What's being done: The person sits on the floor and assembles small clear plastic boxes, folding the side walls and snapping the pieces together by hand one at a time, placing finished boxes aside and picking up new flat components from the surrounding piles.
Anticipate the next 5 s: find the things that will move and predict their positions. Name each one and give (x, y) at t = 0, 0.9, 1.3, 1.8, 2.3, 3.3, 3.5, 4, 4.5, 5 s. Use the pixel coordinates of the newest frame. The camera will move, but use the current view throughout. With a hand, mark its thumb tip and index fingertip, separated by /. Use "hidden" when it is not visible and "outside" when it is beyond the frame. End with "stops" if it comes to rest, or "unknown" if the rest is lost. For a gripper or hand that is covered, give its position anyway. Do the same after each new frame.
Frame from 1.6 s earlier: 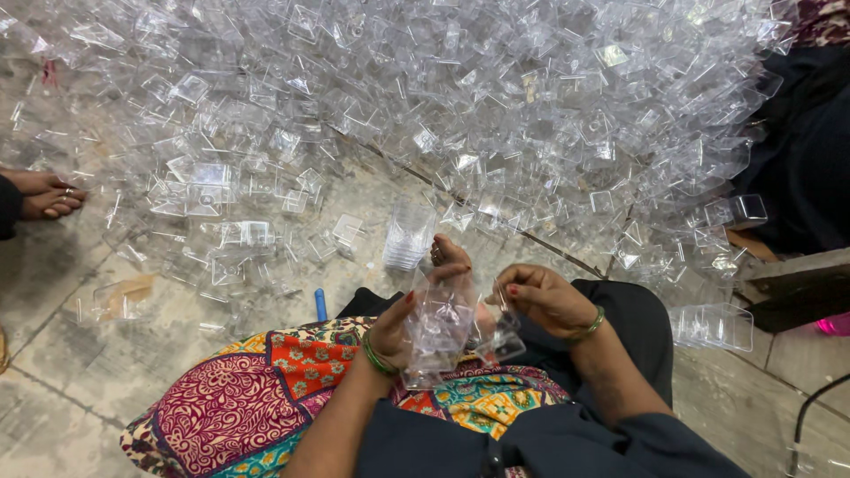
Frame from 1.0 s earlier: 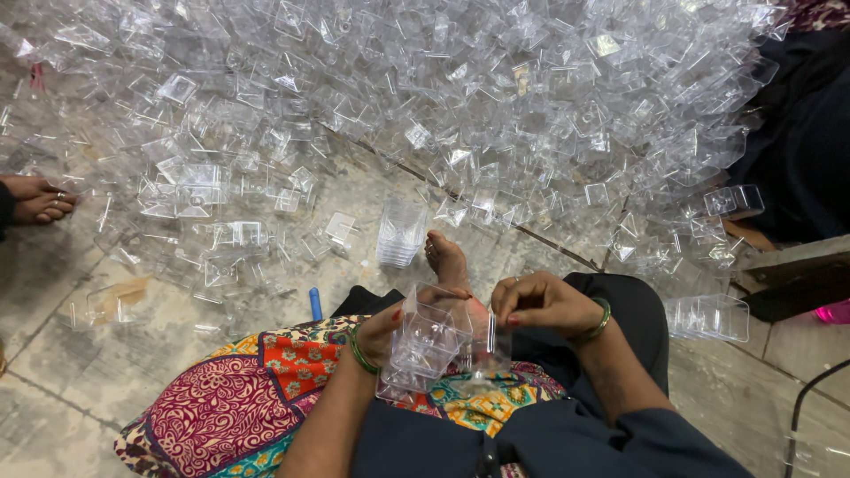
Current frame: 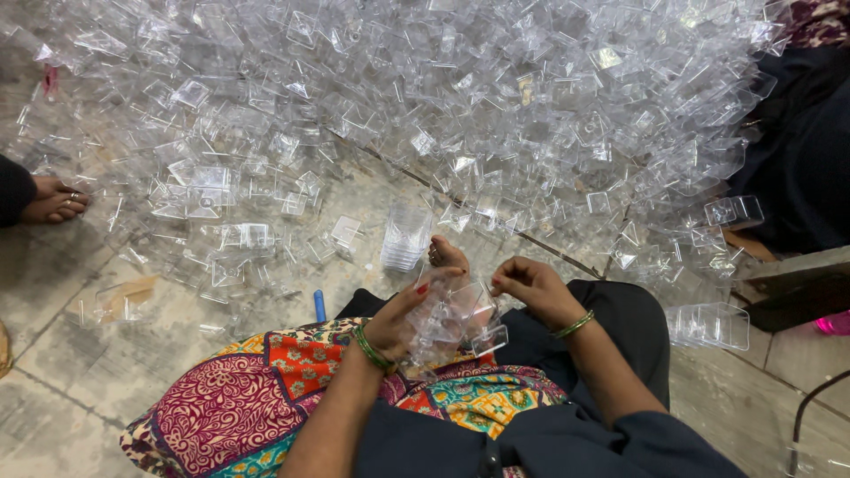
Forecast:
stack of clear plastic boxes: (438, 325) (430, 314) (430, 313) (432, 308) (448, 322) (449, 316) (448, 321) (432, 319) stops
clear plastic box: (483, 325) (485, 320) (486, 322) (487, 314) (460, 289) (462, 276) (461, 281) (490, 303) (486, 301) (482, 308)
left hand: (422, 288)/(458, 276) (409, 269)/(454, 268) (410, 269)/(461, 267) (412, 267)/(457, 265) (462, 307)/(454, 257) (463, 309)/(448, 254) (460, 309)/(453, 253) (406, 286)/(442, 244) (400, 283)/(431, 241) (394, 283)/(432, 241)
right hand: (497, 281)/(495, 282) (502, 287)/(496, 293) (508, 285)/(499, 295) (504, 285)/(485, 293) (532, 255)/(528, 261) (541, 243)/(531, 250) (547, 244)/(538, 260) (503, 270)/(486, 272) (505, 289)/(501, 277) (509, 284)/(511, 281)

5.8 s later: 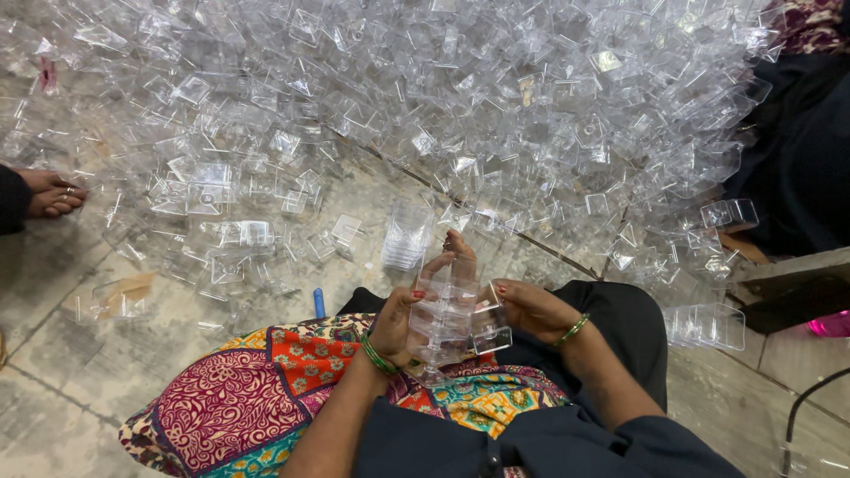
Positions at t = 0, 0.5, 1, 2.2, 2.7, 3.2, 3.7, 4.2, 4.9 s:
stack of clear plastic boxes: (441, 319) (449, 313) (466, 315) outside (10, 448) (9, 457) (36, 451) stops
clear plastic box: (486, 321) (461, 271) hidden hidden hidden hidden hidden hidden hidden
stack of clear plastic boxes: (405, 236) (405, 236) (405, 236) (405, 236) (405, 236) (405, 236) (405, 236) (436, 246) (455, 279)
left hand: (420, 295)/(454, 258) (436, 303)/(453, 256) (471, 335)/(462, 259) (25, 337)/outside outside (37, 390)/outside (149, 320)/outside (438, 276)/(410, 226) (442, 283)/(432, 281)
right hand: (500, 289)/(483, 294) (575, 231)/(558, 244) (501, 288)/(514, 290) (534, 272)/(539, 252) (523, 263)/(530, 245) (507, 272)/(513, 245) (417, 272)/(446, 180) (447, 236)/(464, 189) (477, 244)/(483, 222)

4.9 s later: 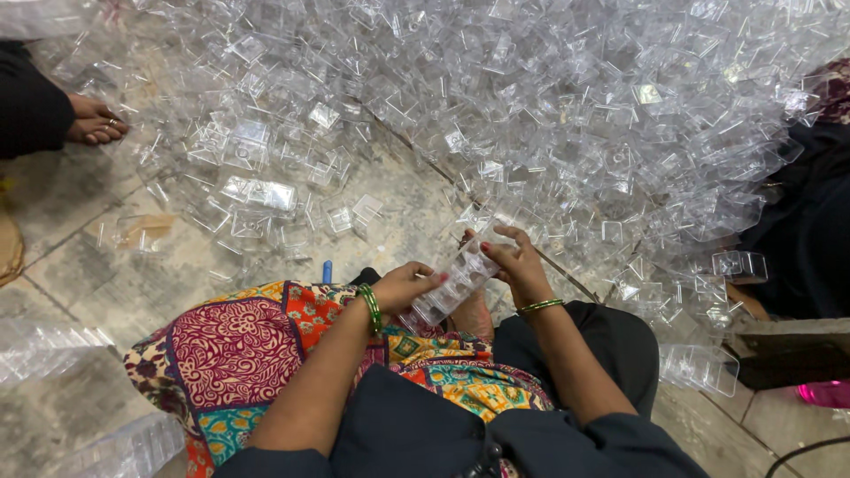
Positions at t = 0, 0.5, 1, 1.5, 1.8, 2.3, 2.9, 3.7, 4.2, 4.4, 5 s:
stack of clear plastic boxes: (460, 276) (459, 272) (464, 269) (462, 292) (475, 328) (455, 349) (63, 223) (109, 329) stops
clear plastic box: hidden hidden hidden (499, 245) (577, 248) (486, 286) (531, 261) (485, 267) (481, 269) (486, 280) (432, 266)
clear plastic box: (133, 235) (133, 235) (133, 235) (133, 235) (133, 235) (133, 235) (133, 235) (133, 235) (144, 236) (147, 236) (113, 199)
left hand: (445, 279)/(435, 276) (436, 266)/(441, 232) (444, 271)/(457, 241) (481, 277)/(467, 253) (481, 341)/(471, 286) (439, 372)/(443, 301) (152, 227)/(44, 216) (159, 287)/(73, 357) (218, 223)/(174, 205) (208, 222)/(172, 211) (154, 201)/(104, 205)
right hand: (486, 248)/(495, 228) (486, 241)/(491, 231) (498, 235)/(491, 230) (519, 263)/(506, 226) (605, 266)/(574, 221) (523, 280)/(485, 255) (551, 262)/(536, 241) (485, 283)/(494, 247) (470, 286)/(481, 247) (473, 289)/(488, 251) (413, 288)/(422, 234)

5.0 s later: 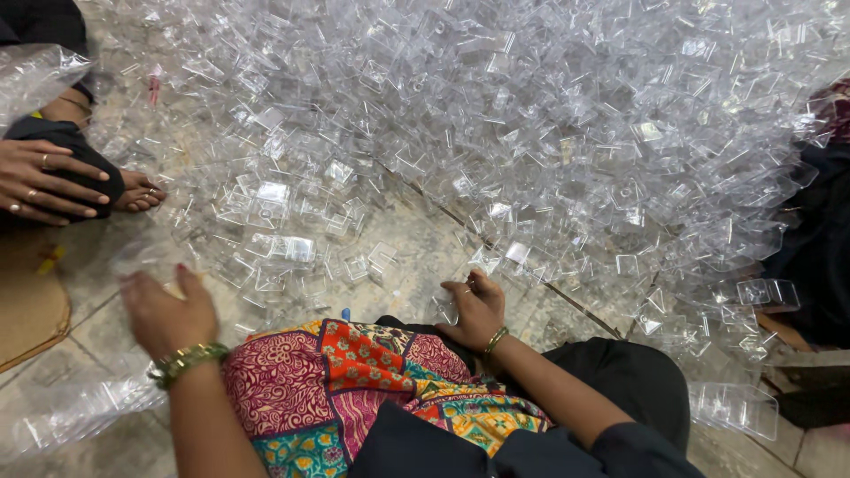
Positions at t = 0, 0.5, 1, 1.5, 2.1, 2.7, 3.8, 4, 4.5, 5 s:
clear plastic box: (449, 305) (445, 305) (439, 303) (439, 303) (439, 303) (439, 303) (455, 312) (464, 332) (472, 331) (484, 324)
clear plastic box: (150, 259) (482, 293) (586, 367) (765, 416) (767, 416) hidden (780, 413) stops
left hand: (187, 257)/(142, 264) (437, 293)/(455, 306) (463, 361)/(471, 347) (382, 295)/(388, 286) (362, 286)/(367, 278) (346, 252)/(349, 242) (464, 341)/(459, 299) (468, 353)/(472, 313) (466, 341)/(476, 323) (480, 334)/(478, 323)
right hand: (431, 328)/(437, 274) (521, 319)/(535, 253) (571, 398)/(603, 337) (740, 397)/(790, 420) (726, 400)/(803, 425) (695, 338)/(742, 334) (495, 315)/(487, 289) (481, 315)/(473, 301) (487, 306)/(489, 301) (513, 280)/(512, 285)

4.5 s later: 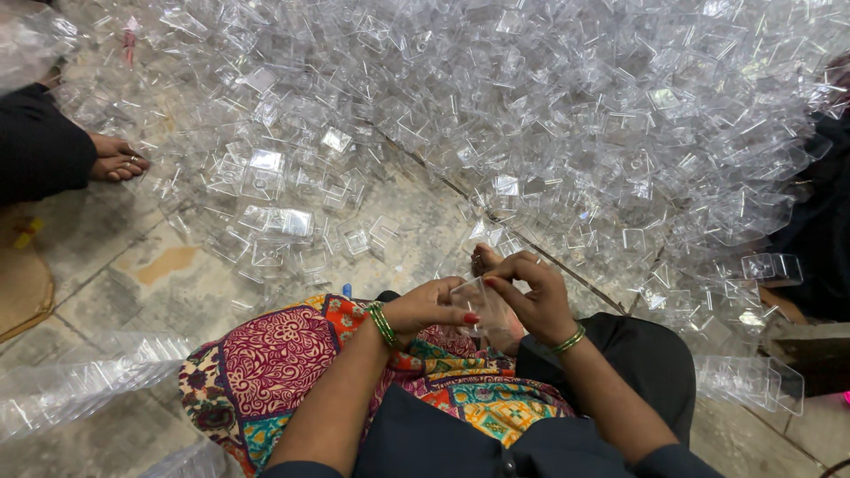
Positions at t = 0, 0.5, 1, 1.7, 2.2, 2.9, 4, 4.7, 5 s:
clear plastic box: (478, 308) (488, 301) (459, 290) (460, 275) (457, 282) (470, 277) (461, 288) (460, 287) (477, 267)
left hand: (469, 318)/(478, 300) (484, 311)/(480, 299) (478, 313)/(449, 270) (474, 300)/(446, 259) (456, 280)/(444, 260) (454, 271)/(455, 261) (468, 305)/(444, 266) (470, 302)/(445, 262) (470, 285)/(463, 241)
right hand: (492, 283)/(493, 278) (517, 256)/(515, 261) (492, 297)/(491, 292) (493, 293)/(491, 287) (484, 289)/(476, 285) (481, 295)/(468, 297) (490, 292)/(490, 280) (521, 266)/(541, 258) (503, 281)/(508, 232)

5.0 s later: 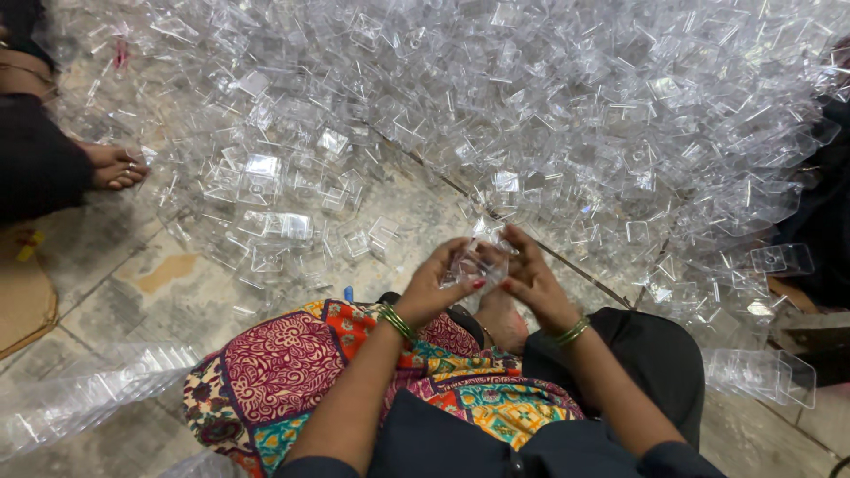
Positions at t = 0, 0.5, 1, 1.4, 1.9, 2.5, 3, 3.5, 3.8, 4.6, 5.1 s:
clear plastic box: (478, 266) (457, 278) stops
clear plastic box: hidden hidden (482, 231) (494, 224) (444, 250) (450, 257) (449, 263) (462, 267) (458, 273) stops
clear plastic box: hidden hidden hidden hidden (512, 245) (512, 245) (512, 245) (512, 245) (512, 245) (471, 234) (437, 245)
left hand: (472, 283)/(465, 240) (439, 257)/(426, 225) (419, 297)/(472, 286) (389, 227)/(409, 225) (451, 262)/(423, 216) (457, 284)/(441, 221) (458, 286)/(437, 228) (391, 211)/(400, 180) (165, 174)/(260, 107) (415, 221)/(425, 214) (419, 227)/(434, 235)
right hand: (506, 279)/(509, 229) (460, 299)/(462, 255) (469, 242)/(472, 208) (477, 222)/(486, 202) (477, 236)/(457, 240) (440, 275)/(457, 216) (441, 276)/(438, 238) (461, 286)/(461, 230) (452, 298)/(446, 241) (473, 257)/(484, 211) (473, 242)/(465, 216)

